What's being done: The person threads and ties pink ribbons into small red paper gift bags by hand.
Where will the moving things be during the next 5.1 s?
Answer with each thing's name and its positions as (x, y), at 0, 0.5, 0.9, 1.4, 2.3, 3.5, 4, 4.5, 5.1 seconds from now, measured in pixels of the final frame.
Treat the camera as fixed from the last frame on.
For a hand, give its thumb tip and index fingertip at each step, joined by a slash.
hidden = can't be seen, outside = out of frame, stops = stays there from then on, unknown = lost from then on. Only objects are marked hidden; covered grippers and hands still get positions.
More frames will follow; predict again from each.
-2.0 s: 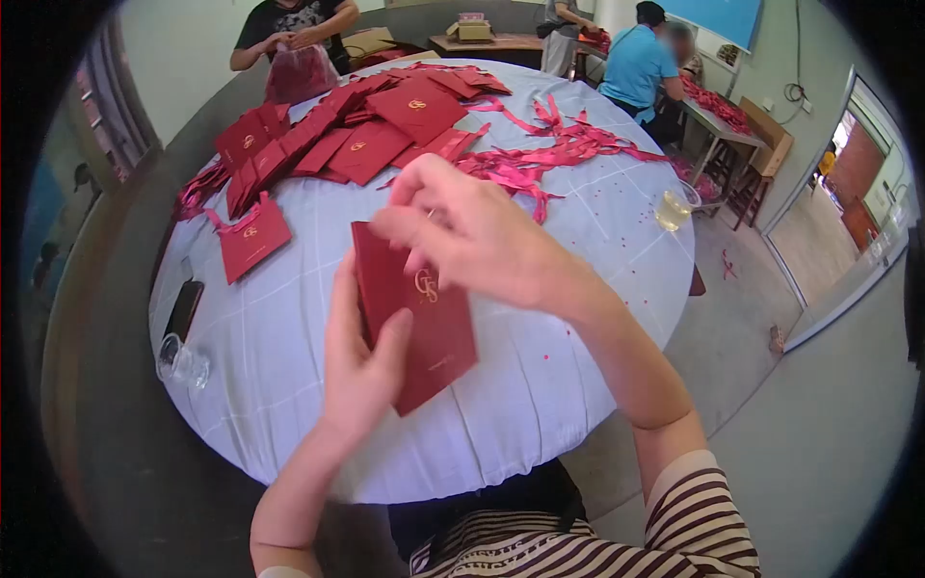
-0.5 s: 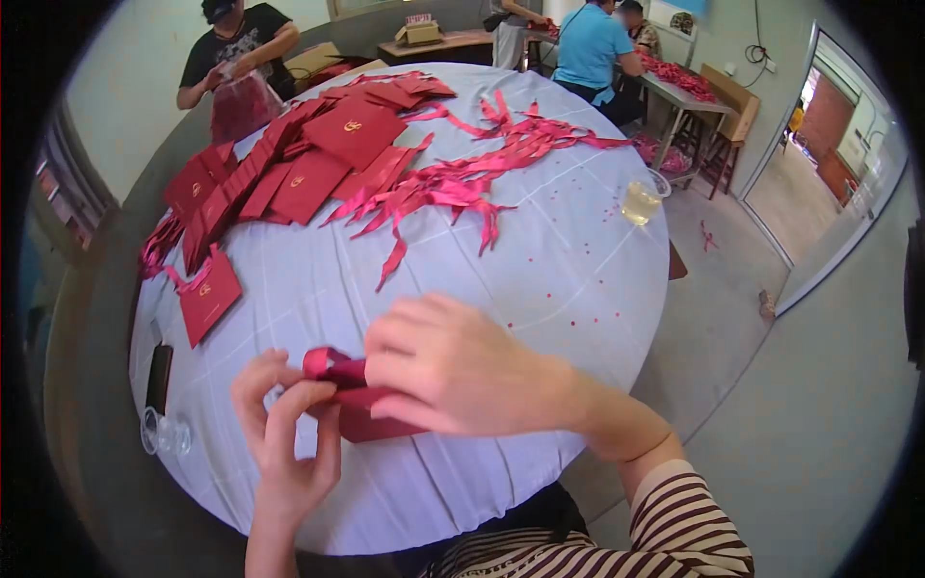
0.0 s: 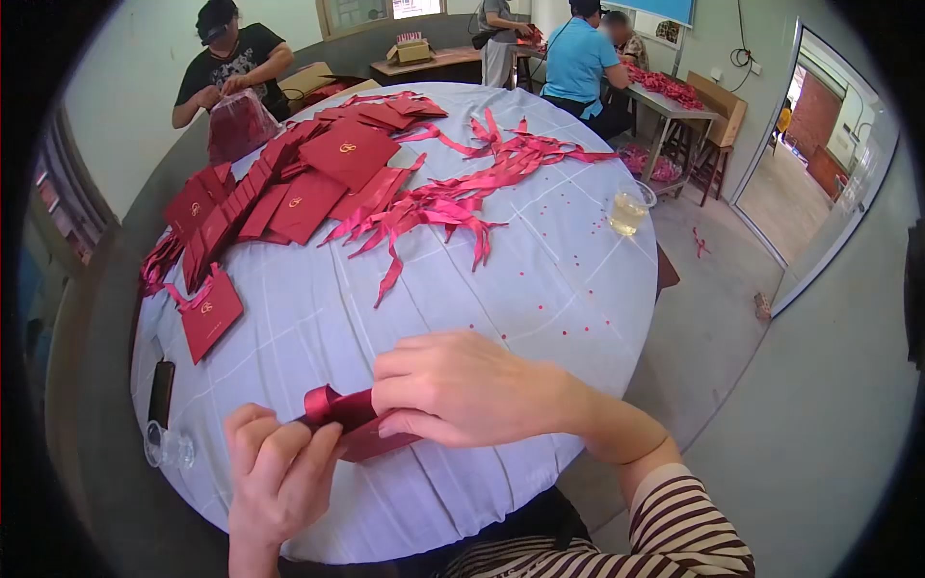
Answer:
red paper gift bag: (354, 429) (351, 433) (348, 357) (347, 373) (320, 384) (333, 408) (332, 403) (327, 387) (319, 381)
pink satin ribbon: (480, 241) (480, 241) (480, 241) (442, 242) (382, 444) (378, 452) (370, 455) (365, 465) (358, 479)
left hand: (334, 451)/(331, 434) (335, 463)/(326, 444) (293, 368)/(288, 361) (289, 368)/(290, 354) (278, 382)/(278, 359) (292, 392)/(305, 366) (292, 395)/(300, 368) (304, 408)/(299, 376) (310, 419)/(302, 388)
right hand: (390, 433)/(395, 412) (392, 448)/(395, 432) (476, 239)/(459, 227) (453, 258)/(452, 248) (319, 315)/(311, 303) (324, 378)/(329, 374) (321, 392)/(326, 393) (322, 402)/(325, 403) (319, 409)/(323, 409)

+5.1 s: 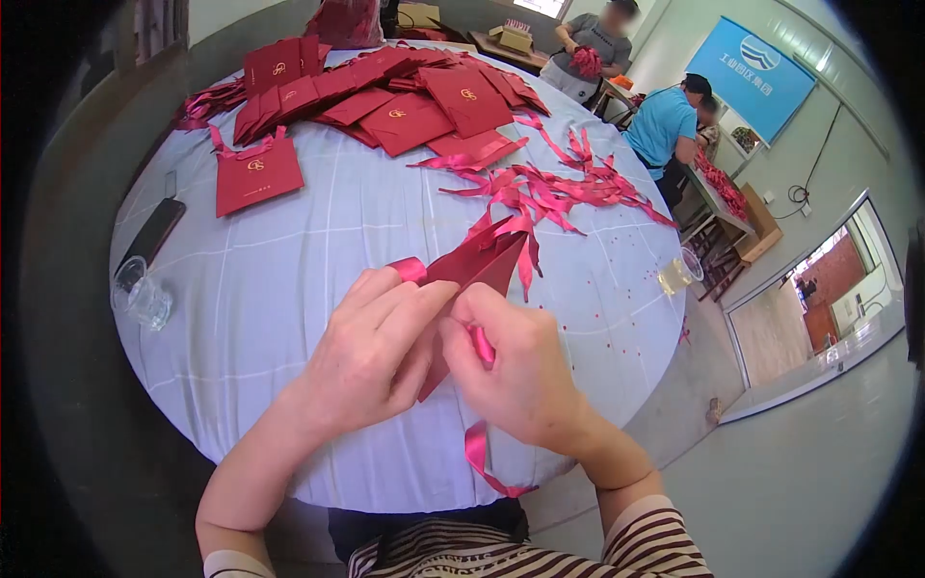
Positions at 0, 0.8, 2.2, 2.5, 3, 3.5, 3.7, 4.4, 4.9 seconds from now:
red paper gift bag: (462, 292) (458, 294) (488, 318) (485, 313) (480, 306) (497, 306) (502, 304) (501, 305) (459, 280)
pink satin ribbon: (478, 412) (481, 426) (517, 389) (515, 383) (505, 377) (500, 334) (479, 311) (471, 305) (446, 366)
left hand: (413, 330)/(448, 291) (424, 333)/(458, 291) (449, 337)/(476, 317) (455, 333)/(475, 311) (466, 337)/(467, 309) (468, 343)/(469, 327) (467, 343)/(471, 330) (461, 341)/(474, 332) (429, 272)/(420, 259)
right hand: (449, 322)/(456, 324) (459, 327)/(466, 328) (487, 304)/(482, 300) (480, 301)/(478, 300) (479, 281)/(471, 287) (442, 194)/(436, 206) (438, 168)/(428, 186) (428, 163)/(422, 173) (438, 306)/(470, 259)

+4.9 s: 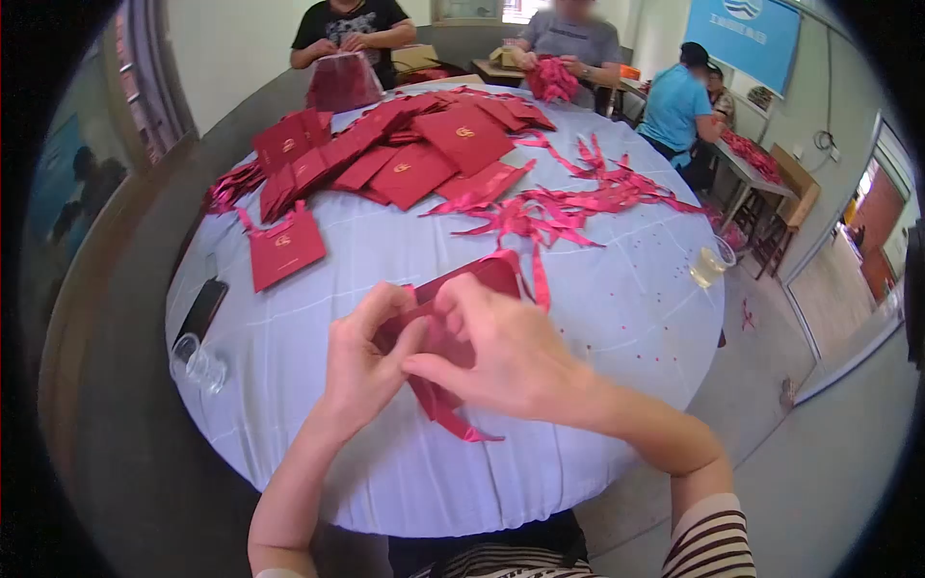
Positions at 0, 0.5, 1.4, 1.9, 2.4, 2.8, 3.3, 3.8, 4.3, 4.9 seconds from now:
red paper gift bag: (448, 325) (485, 326) (456, 366) (470, 327) (458, 314) (452, 316) (444, 324) (442, 334) (450, 341) (463, 321)
pink satin ribbon: (441, 405) (455, 376) (498, 293) (535, 265) (505, 362) (507, 342) (499, 348) (479, 374) (485, 383) (473, 399)
left hand: (420, 322)/(409, 313) (433, 296)/(421, 292) (449, 317)/(444, 298) (456, 295)/(455, 278) (437, 325)/(476, 253) (441, 330)/(432, 205) (442, 297)/(446, 273) (431, 280)/(438, 276) (443, 291)/(450, 285) (455, 311)/(461, 290)
right hand: (424, 353)/(447, 307) (449, 340)/(459, 292) (546, 272)/(548, 275) (601, 251)/(590, 253) (541, 327)/(542, 316) (552, 256)/(543, 250) (511, 287)/(497, 287) (482, 310)/(481, 318) (483, 315)/(484, 319) (487, 323)/(492, 331)

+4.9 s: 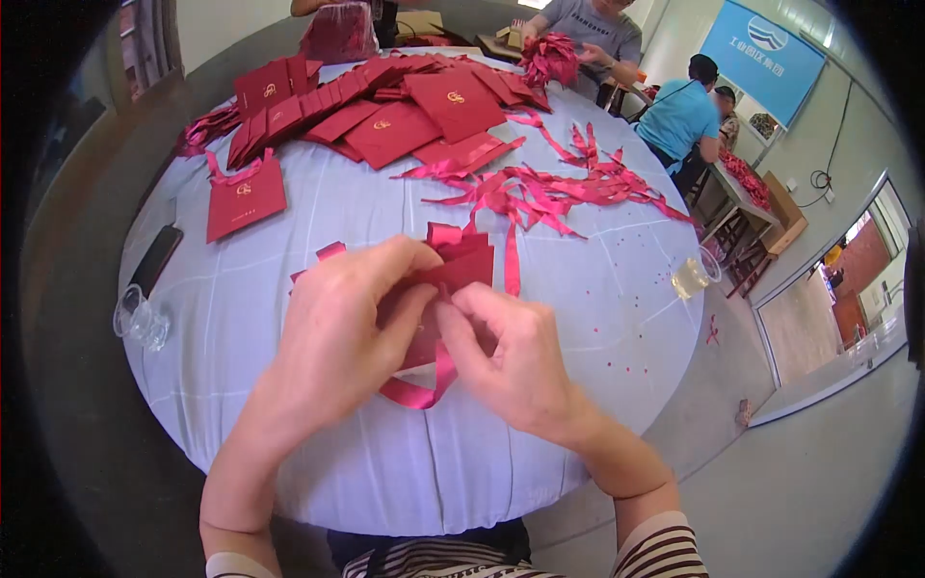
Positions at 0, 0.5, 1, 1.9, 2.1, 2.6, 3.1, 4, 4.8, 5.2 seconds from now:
red paper gift bag: (419, 303) (407, 290) (406, 291) (389, 305) (395, 307) (415, 313) (429, 311) (435, 316) (428, 310) (424, 311)
pink satin ribbon: (422, 396) (439, 403) (457, 381) (457, 349) (469, 356) (462, 253) (473, 233) (463, 280) (490, 230) (492, 233)
left hand: (411, 290)/(422, 265) (420, 308)/(434, 283) (420, 304)/(432, 269) (420, 309)/(424, 286) (428, 319)/(432, 300) (421, 316)/(432, 297) (441, 325)/(438, 309) (451, 330)/(440, 322) stops
right hand: (448, 308)/(453, 318) (449, 306)/(441, 318) (457, 295)/(462, 297) (451, 285)/(451, 277) (447, 283)/(455, 276) (474, 184)/(462, 195) (522, 125)/(493, 128) (460, 261)/(455, 287) (492, 176)/(494, 154) (488, 170)/(509, 159)

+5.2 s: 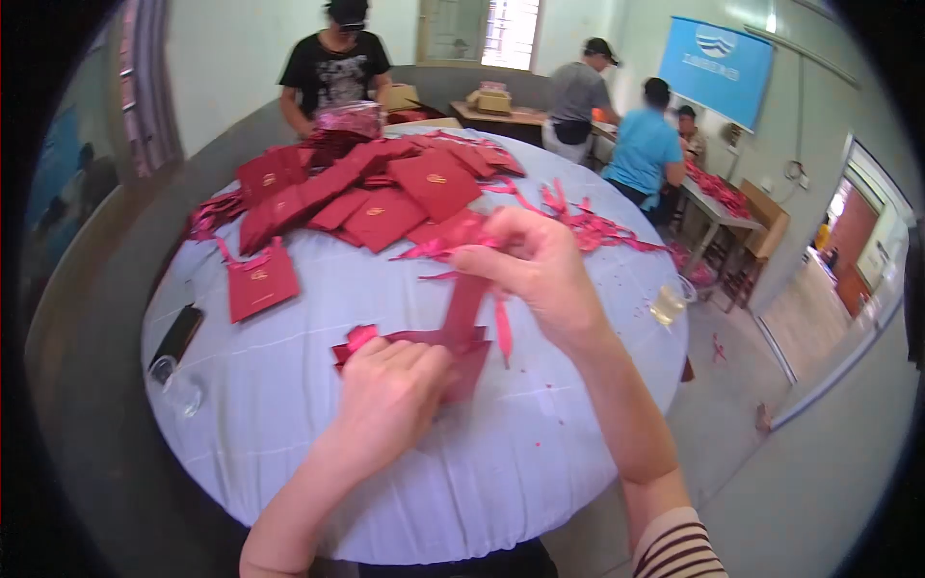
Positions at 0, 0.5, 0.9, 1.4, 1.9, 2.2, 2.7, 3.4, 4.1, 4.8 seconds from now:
red paper gift bag: (426, 364) (402, 368) (443, 385) (432, 424) (419, 431) (417, 438) (419, 455) (442, 445) (452, 432) (255, 270)
pink satin ribbon: (465, 301) (454, 310) (442, 351) (416, 376) (406, 383) (410, 390) (423, 401) (434, 395) (435, 383) (237, 244)
left hand: (446, 376)/(436, 368) (438, 366)/(428, 358) (361, 328)/(355, 371) (388, 343)/(399, 362) (376, 345)/(383, 367) (383, 351)/(392, 372) (428, 399)/(412, 383) (426, 400)/(419, 377) (420, 390)/(418, 377) (250, 246)/(217, 229)
right hand: (456, 258)/(470, 247) (444, 311)/(423, 325) (468, 292)/(452, 318) (428, 342)/(434, 354) (421, 354)/(434, 365) (450, 327)/(462, 329) (382, 353)/(389, 358) (397, 344)/(406, 340) (446, 336)/(442, 347) (455, 326)/(451, 331)

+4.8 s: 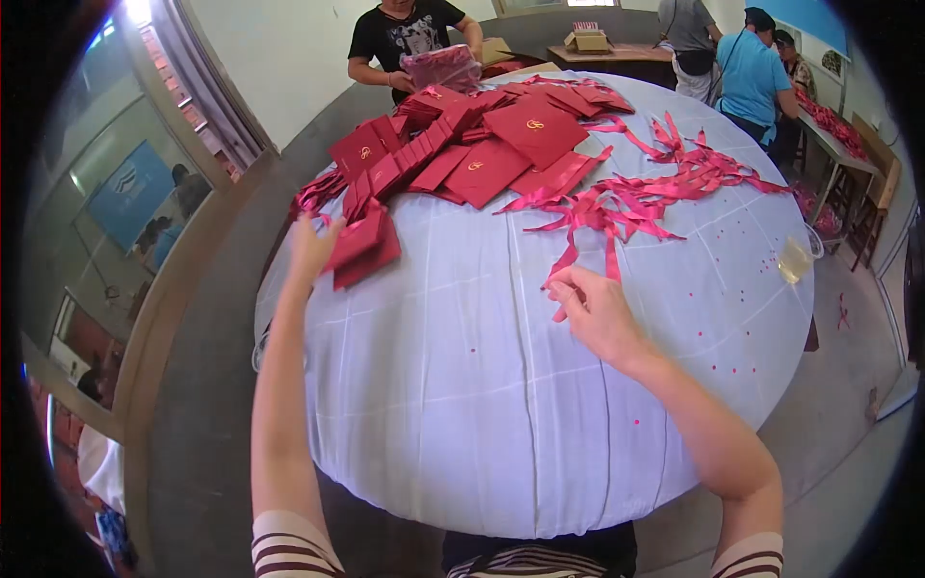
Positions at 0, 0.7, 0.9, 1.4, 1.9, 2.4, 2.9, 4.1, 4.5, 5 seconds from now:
pink satin ribbon: (335, 220) (356, 221) stops
red paper gift bag: (484, 172) (484, 172) (484, 172) (483, 168) (461, 199) (489, 309) (498, 318) (501, 304) (489, 295) (482, 289)
pink satin ribbon: (611, 253) (611, 253) (611, 253) (611, 253) (611, 253) (611, 253) (611, 253) (611, 253) (613, 292) (583, 283)
left hand: (345, 220)/(310, 210) (389, 271)/(366, 244) (395, 255)/(379, 226) (465, 180)/(456, 183) (428, 223)/(424, 216) (445, 327)/(411, 265) (445, 316)/(453, 273) (427, 309)/(419, 311) (426, 300)/(427, 285) (437, 291)/(440, 274)
right hand: (554, 284)/(551, 289) (569, 285)/(563, 281) (564, 294)/(559, 291) (548, 309)/(546, 306) (553, 299)/(549, 293) (545, 300)/(536, 245) (554, 300)/(531, 276) (607, 241)/(589, 211) (623, 311)/(613, 300) (603, 261)/(588, 245)

